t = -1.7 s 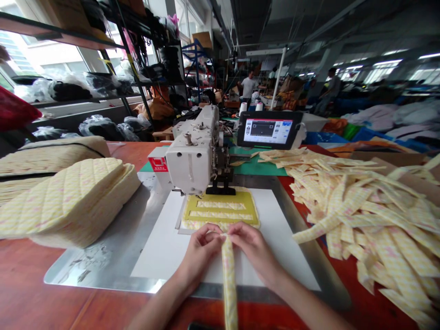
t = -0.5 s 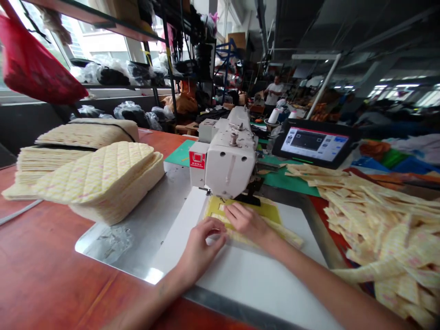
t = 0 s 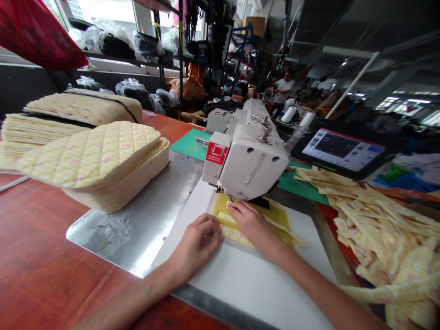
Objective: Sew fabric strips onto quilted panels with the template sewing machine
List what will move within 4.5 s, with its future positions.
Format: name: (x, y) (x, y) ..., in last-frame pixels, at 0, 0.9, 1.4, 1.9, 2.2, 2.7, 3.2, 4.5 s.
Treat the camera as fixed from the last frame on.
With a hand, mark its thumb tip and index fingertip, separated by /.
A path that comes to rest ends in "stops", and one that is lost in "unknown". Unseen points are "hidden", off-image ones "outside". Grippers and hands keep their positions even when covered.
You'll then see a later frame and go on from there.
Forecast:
pale yellow fabric strip: (269, 222) (274, 224) (276, 220) (272, 221) (276, 225) (267, 218) (231, 206) (221, 203)
left hand: (219, 235)/(223, 238) (229, 218)/(233, 213) (231, 214)/(229, 215) (221, 214)/(222, 214) (225, 220)/(227, 218) (221, 251)/(220, 251) (242, 233)/(241, 231) (247, 228)/(250, 228)
right hand: (236, 215)/(223, 211) (242, 218)/(231, 213) (249, 215)/(239, 211) (243, 212)/(237, 213) (246, 217)/(241, 218) (284, 228)/(270, 222) (256, 219)/(254, 226) (241, 226)/(240, 226)

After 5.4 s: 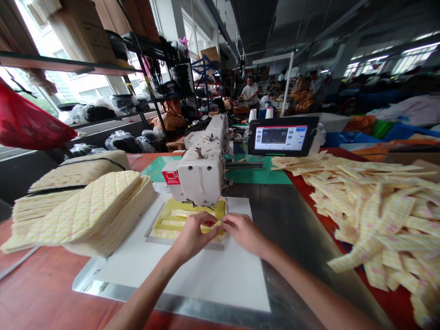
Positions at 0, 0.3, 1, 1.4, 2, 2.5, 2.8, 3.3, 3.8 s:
pale yellow fabric strip: (195, 214) (196, 216) (191, 208) (191, 209) (189, 208) stops
left hand: (219, 226)/(219, 226) (221, 237)/(221, 239) (211, 222)/(213, 219) (209, 224)/(216, 220) (208, 226)/(217, 218) (203, 227)/(216, 218) (204, 225)/(213, 219) stops
right hand: (221, 225)/(217, 226) (223, 232)/(219, 228) (224, 226)/(223, 226) (225, 227)/(222, 226) (220, 229)/(215, 222) (220, 221)/(211, 216) (221, 221)/(211, 217) (221, 224)/(211, 220) (225, 225)/(213, 221)

